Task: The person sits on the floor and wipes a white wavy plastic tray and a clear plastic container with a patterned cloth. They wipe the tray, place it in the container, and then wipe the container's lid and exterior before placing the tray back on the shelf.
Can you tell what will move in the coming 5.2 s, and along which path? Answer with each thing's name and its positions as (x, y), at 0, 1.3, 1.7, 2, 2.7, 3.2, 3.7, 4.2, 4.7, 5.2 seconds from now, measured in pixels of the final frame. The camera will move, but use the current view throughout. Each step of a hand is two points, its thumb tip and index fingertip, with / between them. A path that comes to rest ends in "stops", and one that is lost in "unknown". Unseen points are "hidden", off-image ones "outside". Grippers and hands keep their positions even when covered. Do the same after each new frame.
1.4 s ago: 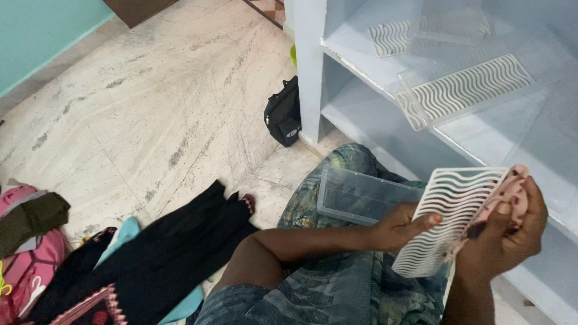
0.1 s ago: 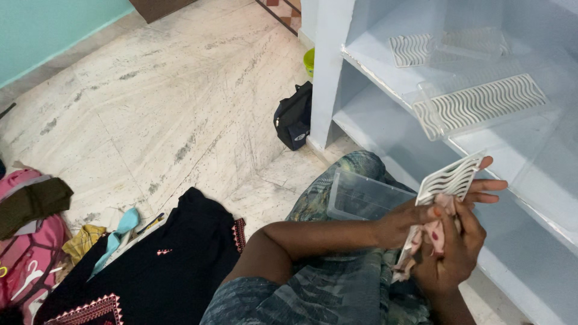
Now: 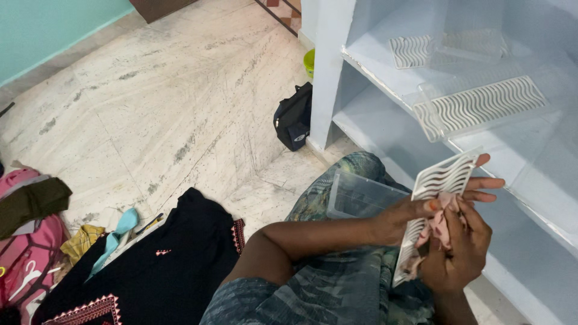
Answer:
white wavy plastic tray: (433, 208) (371, 145) (393, 167) (409, 202) (410, 207) (405, 214) (409, 215) (408, 218) (387, 165) (401, 165)
pink patterned cloth: (440, 226) (400, 239) (433, 256) (431, 224) (432, 210) (421, 179) (466, 205) (437, 190) (408, 230) (412, 246)
left hand: (432, 203)/(478, 163) (328, 114)/(385, 72) (389, 147)/(417, 99) (407, 176)/(448, 161) (395, 160)/(454, 162) (391, 165)/(453, 176) (397, 171)/(432, 195) (401, 168)/(452, 189) (348, 116)/(406, 91) (373, 141)/(423, 116)
right hand: (440, 225)/(451, 203) (404, 236)/(402, 219) (416, 221)/(413, 202) (433, 219)/(447, 198) (438, 224)/(432, 206) (413, 204)/(411, 179) (464, 215)/(477, 188) (427, 210)/(434, 180) (409, 237)/(413, 213) (411, 232)/(413, 209)

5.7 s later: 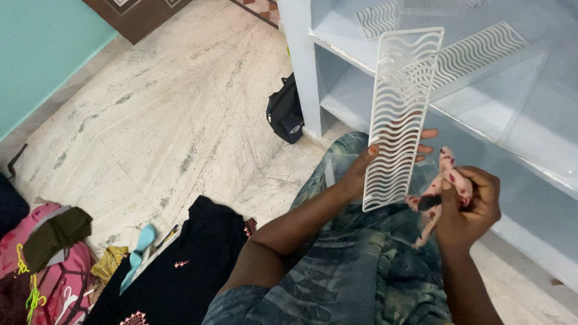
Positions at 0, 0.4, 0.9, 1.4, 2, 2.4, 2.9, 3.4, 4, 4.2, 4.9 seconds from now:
white wavy plastic tray: (400, 122) (379, 111) (369, 108) (371, 112) (392, 118) (386, 117) (401, 119) (541, 155) (457, 208) (444, 211) (418, 206)
pink patterned cloth: (444, 191) (436, 225) (429, 221) (452, 246) (387, 183) (416, 191) (435, 218) (553, 241) (541, 247) (521, 244) (546, 277)
clear plastic container: (377, 180) (397, 183) (384, 194) (414, 224) (431, 211) stops
left hand: (372, 146)/(421, 123) (359, 131)/(397, 106) (350, 123)/(386, 100) (352, 127)/(391, 105) (366, 135)/(409, 116) (357, 128)/(406, 110) (371, 139)/(420, 124) (415, 275)/(432, 256) (408, 324)/(457, 323) (390, 316)/(446, 314) (399, 133)/(395, 119)
right hand: (449, 180)/(459, 177) (387, 202)/(384, 193) (380, 217)/(372, 206) (398, 238)/(383, 225) (376, 210)/(379, 184) (401, 202)/(384, 189) (434, 207)/(435, 188) (538, 229)/(536, 229) (518, 241)/(519, 243) (505, 247)/(509, 246) (457, 246)/(462, 246)

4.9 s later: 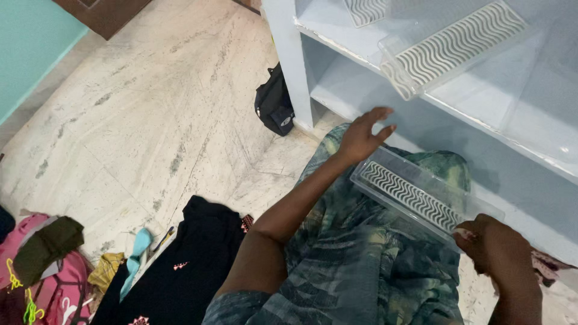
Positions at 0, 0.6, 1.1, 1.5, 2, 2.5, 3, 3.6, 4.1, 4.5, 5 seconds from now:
white wavy plastic tray: (415, 199) (420, 201) (424, 211) (421, 195) (422, 197) (420, 197) (425, 196) (447, 201) stops
pink patterned cloth: (546, 266) (529, 234) (518, 263) (574, 225) (535, 178) (540, 171) outside outside outside (480, 144) (566, 140)
clear plastic container: (424, 199) (429, 200) (443, 207) (442, 191) (448, 192) (447, 193) (454, 192) (523, 207) stops
clear plastic lid: (544, 81) (544, 81) (544, 81) (544, 81) outside outside outside (569, 156) (544, 163) (531, 144) (515, 141)
left hand: (393, 127)/(389, 112) (391, 159)/(399, 148) (391, 173)/(397, 165) (378, 155)/(383, 145) (369, 165)/(384, 149) (374, 163)/(375, 149) (394, 166)/(401, 148) (424, 159)/(434, 105) (421, 148)/(436, 129) (408, 151)/(421, 136) (417, 143)/(429, 123)
right hand: (457, 238)/(461, 238) (531, 210)/(537, 203) (493, 220)/(517, 209) (565, 195)/outside (523, 175)/(546, 166) (538, 166)/(545, 165) outside outside outside (435, 154)/(441, 122) (553, 135)/(573, 104)

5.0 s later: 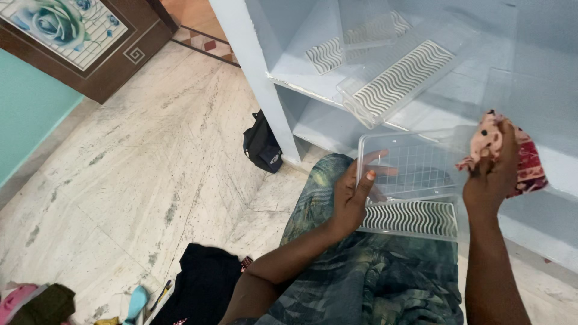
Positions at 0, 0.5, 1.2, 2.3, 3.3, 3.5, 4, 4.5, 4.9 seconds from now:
pink patterned cloth: (501, 155) (483, 184) (416, 163) (559, 189) (409, 163) (414, 159) (488, 152) (435, 188) (397, 177)
clear plastic lid: (429, 165) (424, 166) (440, 162) (447, 175) (438, 166) (439, 165) (430, 170) (433, 171) (444, 171)
left hand: (371, 171)/(381, 152) (363, 167)/(371, 147) (381, 180)/(382, 167) (340, 147)/(348, 128) (365, 168)/(384, 163) (380, 177)/(385, 154) (376, 183)/(384, 150) (373, 178)/(383, 147) (378, 185)/(393, 160)
right hand: (490, 151)/(498, 124) (466, 191)/(466, 167) (377, 184)/(369, 157) (549, 171)/(538, 170) (373, 172)/(385, 139) (383, 165)/(396, 131) (493, 151)/(512, 123) (435, 200)/(445, 176) (390, 182)/(397, 172)

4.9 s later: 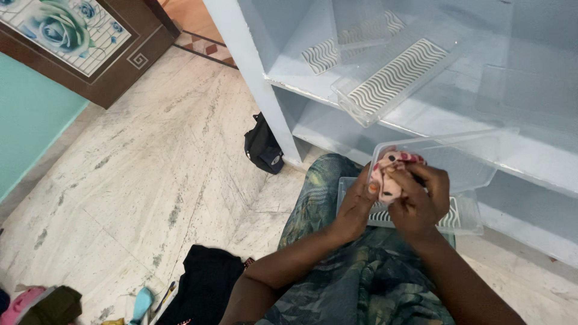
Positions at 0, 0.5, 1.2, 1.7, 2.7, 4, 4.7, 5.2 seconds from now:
white wavy plastic tray: (402, 213) (402, 213) (402, 213) (402, 213) (402, 213) (402, 213) (384, 201) (393, 206)
pink patterned cloth: (396, 173) (473, 144) (407, 198) (429, 175) (527, 149) stops
clear plastic container: (411, 208) (411, 208) (411, 208) (411, 208) (411, 208) (411, 208) (376, 187) (393, 194)
clear plastic lid: (443, 166) (436, 165) (427, 161) (443, 177) (421, 207) (398, 197) (402, 205) (405, 211)
left hand: (375, 182)/(390, 156) (377, 185)/(387, 152) (362, 177)/(373, 146) (375, 191)/(387, 166) (372, 213)/(381, 207) (345, 185)/(345, 167) (344, 179)/(348, 176) (346, 185)/(351, 178)
right hand: (388, 179)/(394, 168) (484, 164)/(480, 143) (400, 207)/(406, 195) (432, 165)/(440, 160) (491, 220)/(499, 217) (456, 223)/(454, 221) (444, 240)/(437, 233) (470, 230)/(478, 220)

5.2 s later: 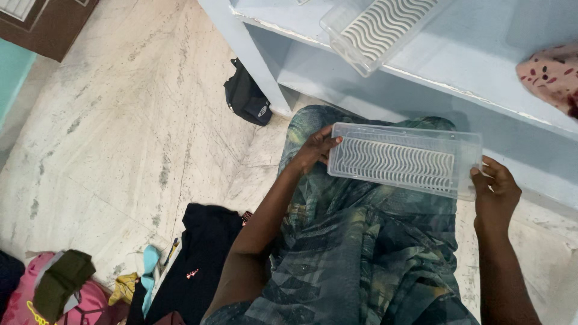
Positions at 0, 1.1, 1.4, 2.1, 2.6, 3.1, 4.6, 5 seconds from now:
white wavy plastic tray: (396, 163) (404, 162) (405, 162) (384, 160) (385, 160) (381, 164) (374, 172) (369, 173)
clear plastic container: (405, 163) (413, 166) (411, 168) (389, 171) (390, 172) (386, 175) (382, 183) (375, 181)
clear plastic lid: (405, 159) (410, 162) (406, 164) (386, 167) (389, 166) (388, 169) (394, 176) (390, 175)
left hand: (339, 138)/(343, 128) (345, 143)/(346, 128) (341, 141)/(341, 132) (325, 125)/(316, 138) (328, 128)/(324, 138) (329, 129)/(322, 141) (334, 145)/(334, 153) (330, 134)/(324, 149)
right hand: (474, 171)/(483, 160) (482, 175)/(487, 165) (478, 176)/(483, 169) (458, 178)/(462, 170) (467, 158)/(463, 170) (465, 155)/(460, 168) (481, 161)/(483, 190) (471, 153)/(470, 181)

